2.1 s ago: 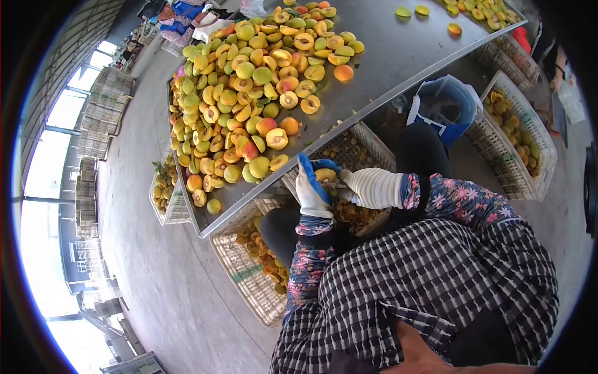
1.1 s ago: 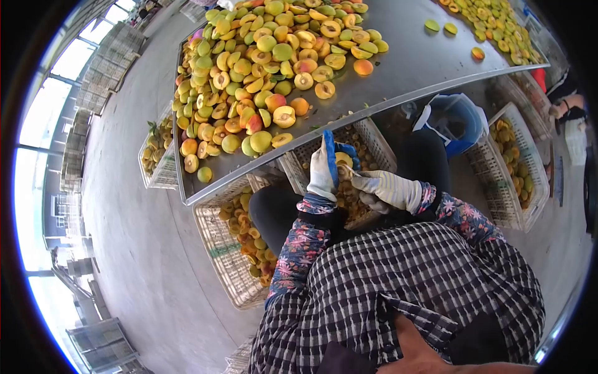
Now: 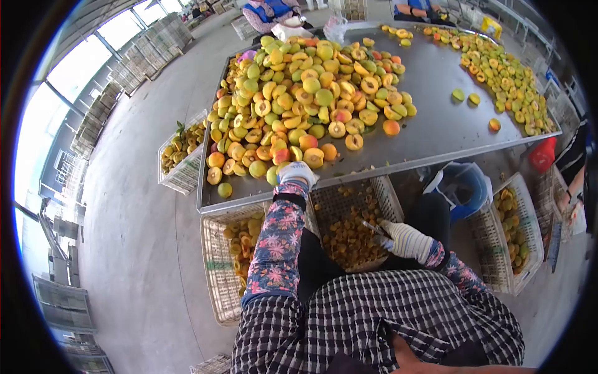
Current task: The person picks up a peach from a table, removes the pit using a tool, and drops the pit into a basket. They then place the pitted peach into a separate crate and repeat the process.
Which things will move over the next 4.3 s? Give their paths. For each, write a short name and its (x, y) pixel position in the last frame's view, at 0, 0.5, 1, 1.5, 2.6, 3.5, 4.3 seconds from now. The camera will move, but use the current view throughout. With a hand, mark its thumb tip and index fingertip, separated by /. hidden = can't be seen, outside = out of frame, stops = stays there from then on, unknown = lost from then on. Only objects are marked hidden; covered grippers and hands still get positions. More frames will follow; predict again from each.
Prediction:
metal pitting tool: (372, 228) (365, 193) (356, 196) (355, 194) (359, 209) (363, 207) (363, 218)
yellow peach half: (319, 177) (331, 176) (344, 185) (345, 186) (349, 197) (353, 199) (331, 200)
left hand: (318, 176)/(303, 172) (314, 161)/(329, 157) (322, 168)/(344, 168) (324, 170)/(345, 172) (331, 172)/(354, 183) (337, 172)/(354, 185) (313, 181)/(329, 185)
right hand: (377, 239)/(382, 230) (367, 212)/(370, 199) (367, 205)/(369, 195) (364, 210)/(368, 196) (363, 219)/(365, 203) (362, 216)/(361, 225) (372, 232)/(376, 221)

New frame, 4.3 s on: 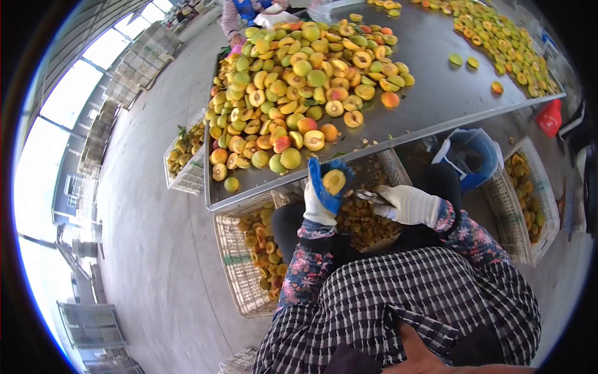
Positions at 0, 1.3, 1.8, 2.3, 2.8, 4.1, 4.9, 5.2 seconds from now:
metal pitting tool: (368, 196) (371, 185) (354, 182) (358, 185) (361, 189) (379, 204) (373, 201) (368, 172)
yellow-green peach half: (291, 158) (303, 158) (344, 173) (349, 173) (351, 176) hidden hidden hidden
orange-yellow peach half: (314, 140) (314, 140) (314, 140) (314, 140) (314, 140) (314, 140) (320, 141) (328, 156)
left hand: (312, 164)/(330, 166) (283, 150)/(296, 138) (321, 157)/(340, 154) (335, 157)/(350, 157) (332, 153)/(355, 161) (263, 190)/(253, 188) (324, 143)/(312, 132) (307, 142)/(320, 132)
right hand: (378, 210)/(382, 198) (376, 202)/(381, 192) (368, 197)/(369, 179) (359, 195)/(356, 193) (360, 199)/(358, 190) (384, 218)/(390, 206) (379, 214)/(381, 201) (372, 191)/(373, 183)

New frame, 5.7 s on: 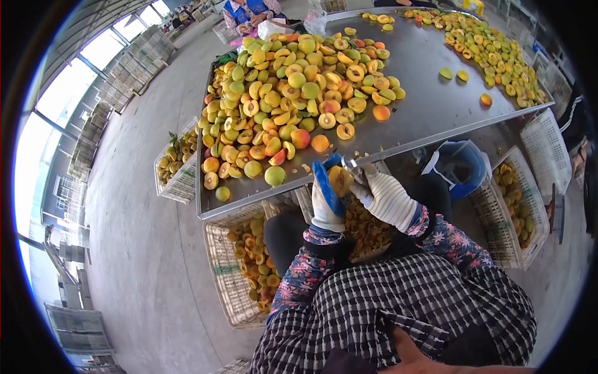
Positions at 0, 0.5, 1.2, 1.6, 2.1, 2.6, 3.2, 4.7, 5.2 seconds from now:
metal pitting tool: (352, 169) (346, 188) (347, 190) (351, 195) (350, 200) (353, 196) (372, 215) (349, 184) (355, 170)
orange-yellow peach half: (339, 180) (343, 176) (340, 181) (346, 182) (347, 188) (350, 187) (294, 194) hidden hidden
green peach half: (275, 176) (275, 176) (275, 176) (275, 176) (275, 176) (275, 176) (275, 176) (335, 181) (346, 190)
left hand: (328, 170)/(337, 160) (329, 169)/(342, 161) (321, 168)/(337, 165) (324, 165)/(343, 168) (328, 168)/(347, 174) (333, 163)/(351, 172) (276, 176)/(291, 178) (327, 177)/(336, 163) (349, 181)/(349, 168)
right hand: (354, 190)/(355, 169) (351, 201)/(351, 182) (358, 206)/(359, 189) (356, 206)/(356, 196) (354, 217)/(350, 207) (360, 198)/(359, 216) (377, 229)/(375, 219) (353, 200)/(358, 186) (352, 188)/(356, 174)

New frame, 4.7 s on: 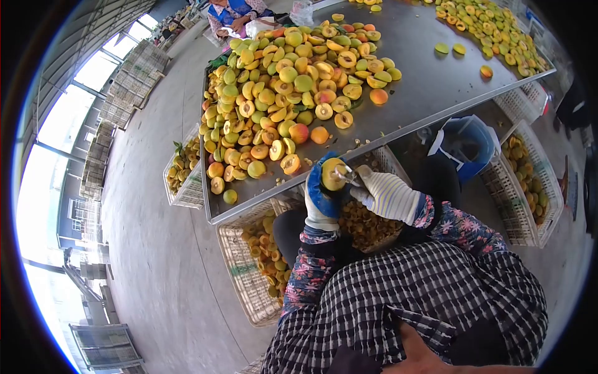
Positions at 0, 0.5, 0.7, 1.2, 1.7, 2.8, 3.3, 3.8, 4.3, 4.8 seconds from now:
metal pitting tool: (349, 176) (353, 160) (351, 186) (352, 187) (352, 189) (356, 194) (358, 192) (359, 193) (356, 197) (357, 197)
green peach half: (334, 174) (346, 182) (337, 177) (340, 181) (342, 186) (345, 186) (349, 181) (352, 184) stops
left hand: (324, 171)/(332, 155) (347, 173)/(347, 159) (317, 167)/(331, 158) (324, 172)/(333, 161) (327, 173)/(340, 168) (342, 169)/(345, 168) (339, 165)/(347, 166) (338, 164)/(356, 167) stops
right hand: (355, 192)/(358, 177) (352, 180)/(354, 165) (352, 197)/(359, 186) (357, 199)/(359, 188) (364, 206)/(365, 192) (353, 207)/(353, 199) (358, 203)/(358, 195) (359, 206)/(361, 205) (353, 203)/(355, 212) (358, 205)/(362, 216)

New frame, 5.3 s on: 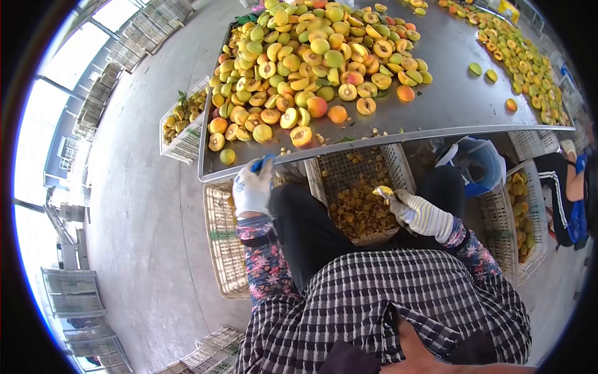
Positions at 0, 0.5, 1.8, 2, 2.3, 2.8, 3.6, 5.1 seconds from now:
metal pitting tool: (385, 195) (386, 192) (370, 177) (371, 180) (371, 180) (366, 182) (370, 188) (381, 208)
red-blushed peach half: (301, 137) (314, 138) (365, 162) (368, 165) (368, 167) (367, 169) (371, 172) hidden
left hand: (273, 161)/(266, 162) (313, 129)/(296, 131) (345, 143)/(362, 144) (354, 146)/(367, 150) (354, 146)/(367, 149) (351, 144)/(368, 154) (360, 145)/(371, 156) (264, 157)/(267, 157)
right hand: (393, 206)/(390, 205) (389, 201)/(390, 187) (378, 188)/(384, 175) (377, 192)/(383, 180) (375, 189)/(376, 183) (371, 199)/(371, 184) (371, 197)/(372, 189) (389, 219)/(386, 201)

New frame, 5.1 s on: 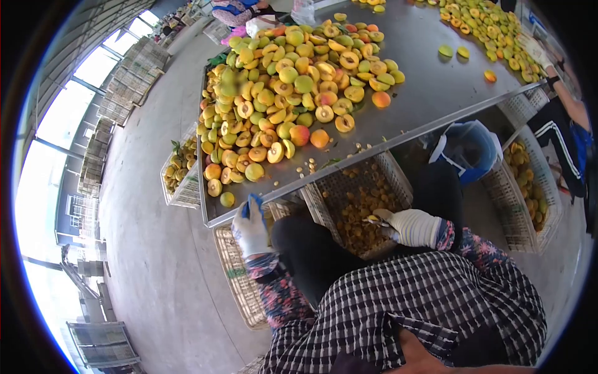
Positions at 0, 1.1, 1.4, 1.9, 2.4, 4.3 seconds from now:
metal pitting tool: (376, 223) (370, 220) (369, 180) (362, 178) (360, 172) (361, 195)
orange-red peach half: (276, 152) (272, 147) (334, 170) (346, 174) (350, 181) (346, 191)
left hand: (255, 199)/(258, 198) (271, 145)/(273, 136) (304, 158)/(329, 146) (329, 166)/(341, 150) (353, 181)/(350, 161) (323, 169)/(344, 166)
right hand: (385, 231)/(379, 214) (378, 231)/(378, 219) (371, 199)/(372, 187) (366, 190)/(369, 183) (359, 191)/(363, 167) (363, 208)/(358, 202)

